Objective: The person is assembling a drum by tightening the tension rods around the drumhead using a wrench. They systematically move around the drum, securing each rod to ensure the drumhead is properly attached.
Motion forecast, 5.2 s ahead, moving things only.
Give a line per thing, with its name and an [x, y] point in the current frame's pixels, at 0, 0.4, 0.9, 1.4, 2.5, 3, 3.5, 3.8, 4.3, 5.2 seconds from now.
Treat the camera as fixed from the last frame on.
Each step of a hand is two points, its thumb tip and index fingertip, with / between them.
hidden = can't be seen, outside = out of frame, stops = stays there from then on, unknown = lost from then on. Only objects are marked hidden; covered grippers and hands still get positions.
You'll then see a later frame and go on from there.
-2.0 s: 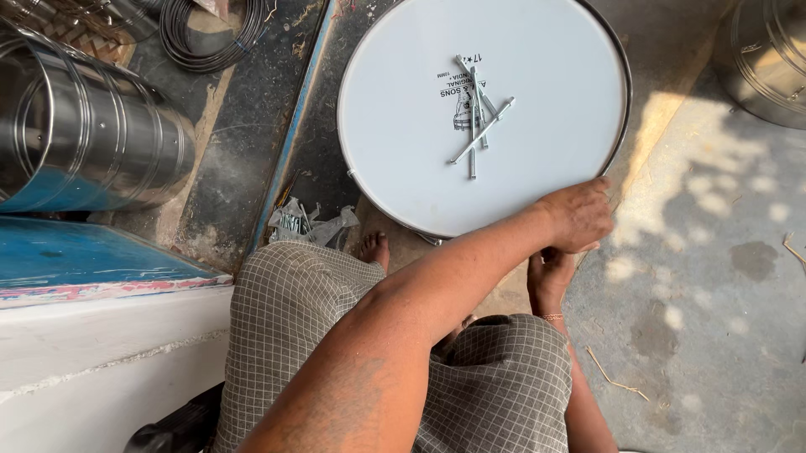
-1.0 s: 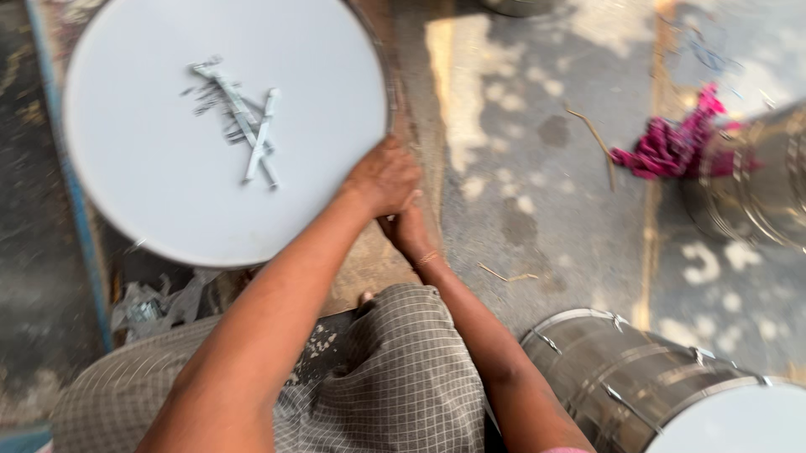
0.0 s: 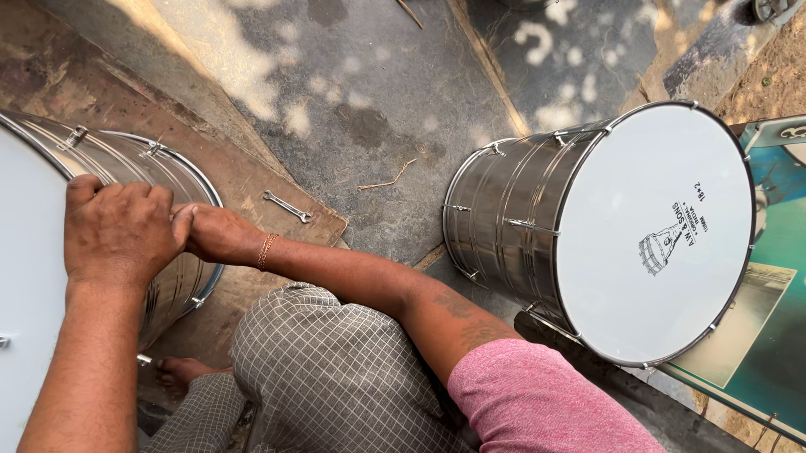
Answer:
hooked metal tension rod: outside outside outside outside outside outside [16, 424] [22, 398] [8, 394] [17, 391]
left hand: [185, 213]/[152, 215] [178, 213]/[144, 218] [198, 206]/[163, 209] [204, 211]/[172, 187] [102, 414]/outside [63, 421]/outside outside outside outside outside
right hand: [176, 245]/[179, 233] [166, 246]/[165, 228] [179, 238]/[172, 221] [193, 232]/[196, 227] outside outside outside outside outside outside

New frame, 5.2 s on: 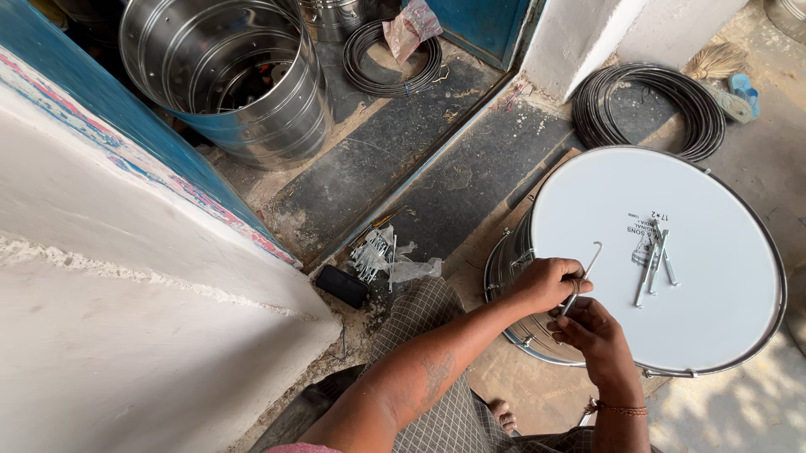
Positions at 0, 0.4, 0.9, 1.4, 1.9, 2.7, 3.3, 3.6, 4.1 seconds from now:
hooked metal tension rod: [582, 277] [580, 276] [577, 253] [609, 292] [638, 335] outside [692, 332] [686, 331] [683, 324]
left hand: [593, 286]/[578, 286] [589, 284]/[576, 280] [588, 258]/[578, 263] [598, 301]/[590, 288] [571, 311]/[573, 290] [526, 270]/[531, 272] [523, 243]/[526, 219] stops
right hand: [561, 315]/[563, 312] [546, 307]/[551, 305] [544, 313]/[559, 315] [621, 291]/[623, 297] [656, 328]/[660, 334] outside [698, 335]/[714, 338] [691, 335]/[702, 334] [676, 325]/[688, 328]

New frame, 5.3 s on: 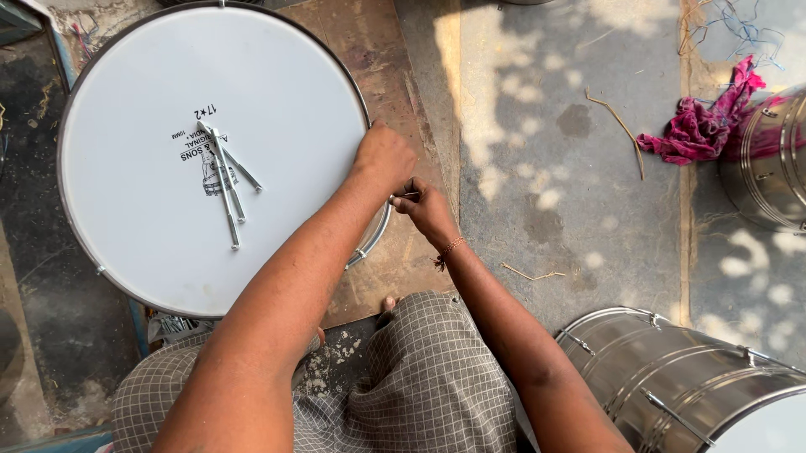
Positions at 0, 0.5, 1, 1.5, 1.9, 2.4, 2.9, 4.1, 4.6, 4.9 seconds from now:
left hand: [402, 169]/[393, 165] [393, 185]/[389, 174] [394, 182]/[391, 175] [382, 185]/[379, 172] [381, 185]/[384, 171] [386, 181]/[382, 170] [391, 180]/[391, 170] [406, 163]/[405, 157] stops
right hand: [394, 200]/[399, 194] [389, 189]/[398, 175] [394, 191]/[398, 180] [390, 186]/[394, 173] [411, 151]/[419, 127] [397, 172]/[418, 134] [387, 187]/[391, 169] [387, 181]/[389, 162] [392, 177]/[397, 157] [394, 179]/[394, 160]

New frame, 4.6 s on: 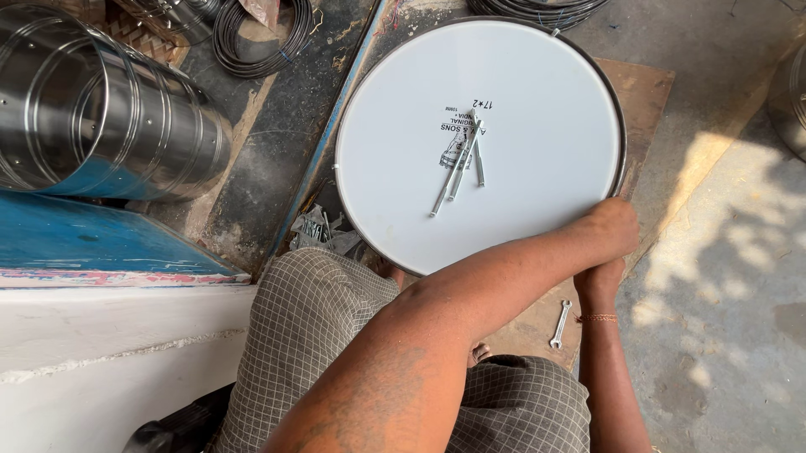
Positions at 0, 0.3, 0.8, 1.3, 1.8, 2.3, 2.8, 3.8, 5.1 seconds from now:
hooked metal tension rod: [479, 160] [479, 160] [479, 160] [479, 160] [479, 160] [527, 167] [490, 231] [461, 199] [468, 205]
left hand: [605, 245]/[605, 241] [608, 243]/[607, 238] [616, 244]/[615, 238] [679, 252]/[717, 233] [282, 51]/[274, 49] [442, 201]/[439, 187] [487, 251]/[490, 216] [470, 230]/[460, 225] [467, 229]/[458, 220]
right hand: [579, 245]/[595, 232] [579, 248]/[591, 232] [578, 239]/[589, 214] [582, 282]/[593, 275] [634, 300]/[642, 290] [546, 180]/[553, 175] [523, 233]/[531, 230] [464, 254]/[471, 248] [455, 246]/[474, 238]

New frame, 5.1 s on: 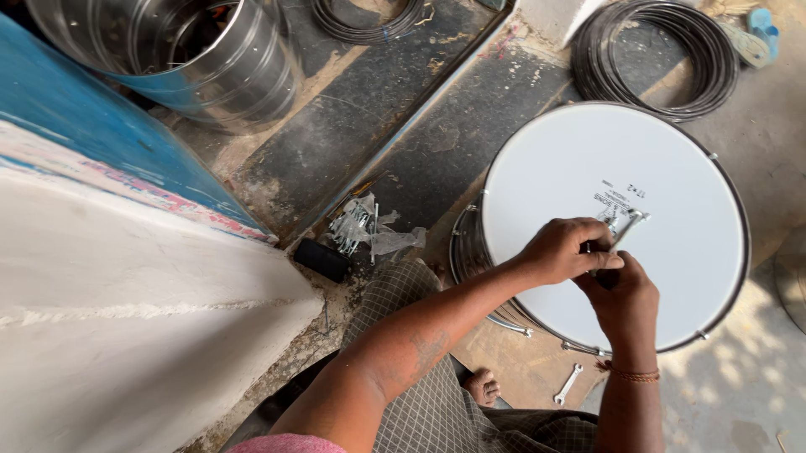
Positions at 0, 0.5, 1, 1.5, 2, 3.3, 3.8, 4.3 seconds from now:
hooked metal tension rod: [615, 243] [579, 223] [579, 232] [570, 220] [579, 223] [567, 227] [557, 218] [549, 184]
left hand: [618, 263]/[599, 252] [590, 245]/[572, 241] [597, 253]/[580, 248] [591, 243]/[572, 240] [593, 247]/[572, 243] [583, 247]/[562, 238] [572, 242]/[556, 237] [576, 206]/[566, 204]
right hand: [577, 272]/[598, 271] [559, 262]/[574, 263] [548, 267]/[573, 265] [550, 267]/[573, 269] [566, 264]/[571, 261] [659, 256]/[654, 245] outside [545, 384]/[561, 392]

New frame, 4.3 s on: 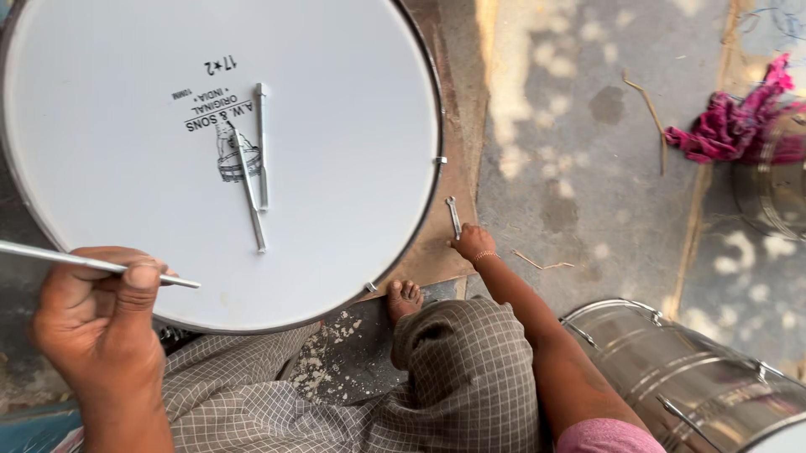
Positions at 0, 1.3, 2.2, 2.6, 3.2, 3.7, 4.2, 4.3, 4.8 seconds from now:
steel drum with white 17x2 head: [220, 145] [220, 145] [220, 145] [220, 145] [248, 148] [231, 129] [219, 171] [193, 193] [207, 227]
hooked metal tension rod: [94, 263] [236, 252] [275, 252] [360, 258] [401, 244] [422, 150] [434, 112] [409, 162] [371, 282]
small steel wrench: [455, 218] [202, 231] outside stops
left hand: [147, 262]/[139, 267] [253, 261]/[265, 270] [256, 232]/[252, 233] [378, 278]/[369, 265] [100, 217]/[78, 215] [119, 227]/[120, 229] [274, 296]/[259, 299] [280, 290]/[273, 292] [373, 291]/[358, 288]
right hand: [445, 242]/[464, 231] [244, 294]/[253, 282] outside [323, 307]/[323, 283] [390, 224]/[408, 235] [409, 147]/[417, 159] [420, 100]/[442, 98] [400, 142]/[416, 146] [367, 293]/[374, 277]

